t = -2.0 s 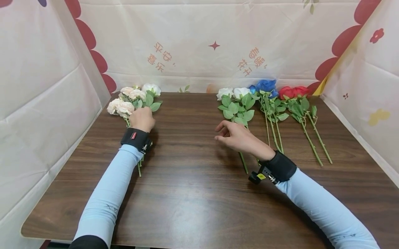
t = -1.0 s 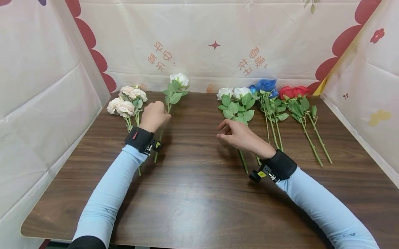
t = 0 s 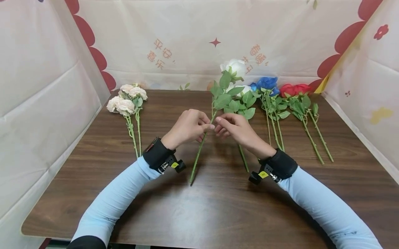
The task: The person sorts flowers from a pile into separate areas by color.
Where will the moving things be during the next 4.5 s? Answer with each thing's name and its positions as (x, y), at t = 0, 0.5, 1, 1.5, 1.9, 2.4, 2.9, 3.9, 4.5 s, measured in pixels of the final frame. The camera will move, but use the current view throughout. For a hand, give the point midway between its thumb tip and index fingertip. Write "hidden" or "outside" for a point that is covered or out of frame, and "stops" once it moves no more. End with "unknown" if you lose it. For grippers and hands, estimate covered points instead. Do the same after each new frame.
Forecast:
white rose with leafy stem: (218, 107) (224, 108) (228, 109) (241, 100) (240, 104) stops
left hand: (219, 128) (224, 133) (229, 131) (227, 128) (226, 128) (226, 129) (224, 128) (187, 111) (146, 115)
right hand: (222, 120) (223, 121) (230, 120) (248, 107) (249, 109) (249, 112) (248, 103) (227, 124) (226, 128)

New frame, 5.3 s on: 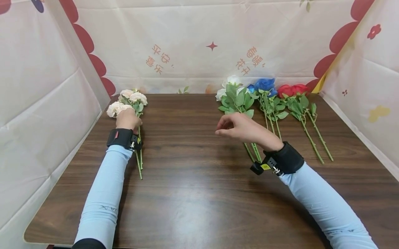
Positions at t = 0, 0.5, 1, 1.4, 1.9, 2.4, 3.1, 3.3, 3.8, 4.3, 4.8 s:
pale pink flower spray with leaves: (139, 114) (143, 109) (163, 104) (181, 103) (203, 109) (214, 112) (216, 115) (215, 115) (216, 115) (213, 118) (211, 117)
left hand: (144, 122) (150, 115) (171, 116) (188, 117) (208, 126) (217, 129) (222, 132) (221, 131) (224, 132) (215, 121) (211, 119)
right hand: (223, 132) (225, 129) (228, 122) (229, 119) (223, 118) (221, 119) (222, 120) (222, 120) (223, 120) (221, 118) (218, 119)

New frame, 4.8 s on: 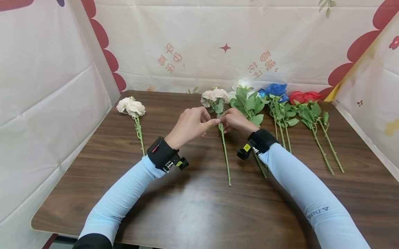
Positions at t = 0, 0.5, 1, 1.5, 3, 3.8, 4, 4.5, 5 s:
pale pink flower spray: (137, 120) (137, 120) (137, 120) (137, 120) (137, 120) (138, 121) (138, 121) (138, 118) (138, 108)
left hand: (221, 122) (221, 124) (222, 124) (222, 125) (145, 111) (143, 119) (143, 119) (143, 118) (142, 106)
right hand: (227, 121) (227, 120) (230, 121) (235, 114) (228, 123) stops

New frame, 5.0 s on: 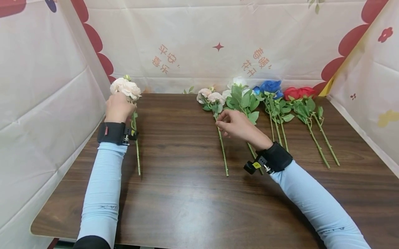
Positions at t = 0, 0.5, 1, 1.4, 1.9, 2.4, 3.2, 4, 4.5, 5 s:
pale pink flower spray: (133, 109) (146, 108) (178, 114) (200, 122) (211, 125) (213, 128) (217, 127) (199, 123) stops
left hand: (137, 107) (153, 107) (187, 115) (208, 124) (218, 130) (222, 129) (219, 125) (192, 98) (195, 100) (196, 101)
right hand: (223, 122) (224, 122) (223, 122) (219, 121) (218, 121) (218, 123) (220, 122) (205, 122) (211, 121) (211, 117)

